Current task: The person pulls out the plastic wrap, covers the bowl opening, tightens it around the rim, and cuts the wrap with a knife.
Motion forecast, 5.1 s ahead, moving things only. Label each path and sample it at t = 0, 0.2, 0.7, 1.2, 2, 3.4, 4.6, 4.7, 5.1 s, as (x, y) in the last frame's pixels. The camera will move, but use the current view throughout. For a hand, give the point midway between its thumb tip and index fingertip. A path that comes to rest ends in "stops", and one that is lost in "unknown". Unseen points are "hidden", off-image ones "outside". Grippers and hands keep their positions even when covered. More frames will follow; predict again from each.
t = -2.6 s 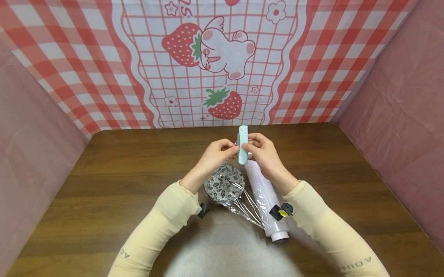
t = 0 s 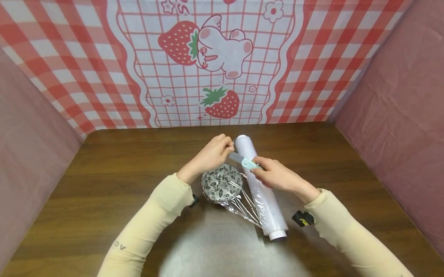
folding knife with mint handle: (248, 164) (249, 161) (250, 144) (248, 144) (249, 144) (244, 145) (246, 154) (246, 154) (251, 157)
left hand: (237, 150) (239, 145) (230, 140) (236, 147) (238, 141) (243, 142) stops
right hand: (255, 170) (254, 168) (253, 149) (252, 150) (254, 149) (252, 150) (254, 159) (255, 160) (259, 164)

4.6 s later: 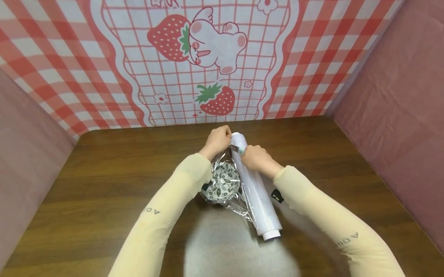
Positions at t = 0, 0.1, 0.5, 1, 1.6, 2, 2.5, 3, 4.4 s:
folding knife with mint handle: (242, 152) (243, 152) (247, 155) (249, 159) (250, 167) (252, 172) (255, 178) (258, 185) (266, 207)
right hand: (251, 157) (252, 158) (256, 162) (257, 165) (258, 172) (260, 177) (262, 183) (265, 191) (273, 214)

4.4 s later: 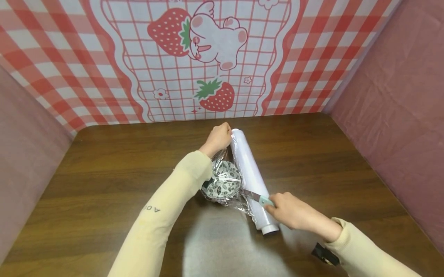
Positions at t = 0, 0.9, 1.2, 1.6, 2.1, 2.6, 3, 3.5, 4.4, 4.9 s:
folding knife with mint handle: (266, 202) (268, 218) (269, 221) (265, 219) (258, 211) (264, 220) (269, 247) (281, 235) (299, 192) (298, 181)
left hand: (234, 132) (234, 133) (234, 133) (234, 133) (237, 133) (239, 135) (239, 135) (240, 134) (235, 138) (227, 142)
right hand: (273, 209) (277, 226) (278, 228) (275, 224) (270, 219) (275, 230) (280, 257) (288, 244) (303, 196) (302, 185)

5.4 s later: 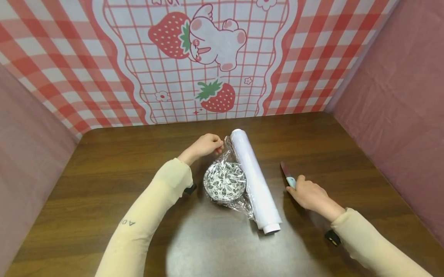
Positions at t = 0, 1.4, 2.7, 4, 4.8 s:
leaf-patterned bowl: (225, 183) (225, 183) (217, 188) (215, 191) (215, 192)
left hand: (227, 146) (241, 162) (209, 170) (218, 166) (207, 171)
right hand: (298, 188) (275, 188) (240, 173) (229, 175) (234, 182)

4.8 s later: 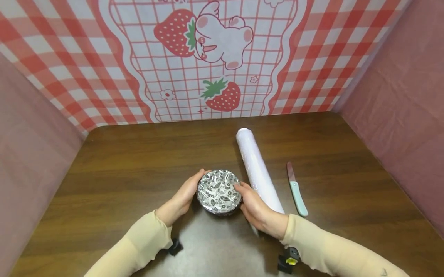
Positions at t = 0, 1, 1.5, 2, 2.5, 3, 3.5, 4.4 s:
leaf-patterned bowl: (219, 192) (218, 191) (217, 190) (215, 182) stops
left hand: (212, 170) (210, 175) (206, 175) (200, 171) (200, 174) (201, 171) (202, 166) (216, 161)
right hand: (239, 182) (241, 178) (238, 174) (239, 175) (240, 174) (249, 173) (267, 166) (294, 187)

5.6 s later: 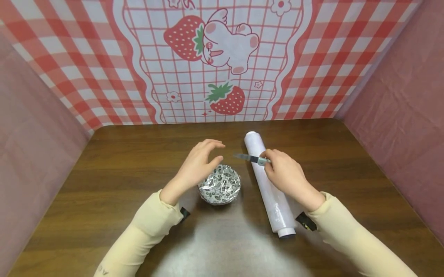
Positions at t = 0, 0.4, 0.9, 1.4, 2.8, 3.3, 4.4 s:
folding knife with mint handle: (262, 161) (244, 160) (238, 158) (237, 160) (236, 152) (238, 158) (233, 164)
right hand: (268, 161) (248, 158) (242, 156) (240, 160) (240, 151) (242, 151) (241, 157)

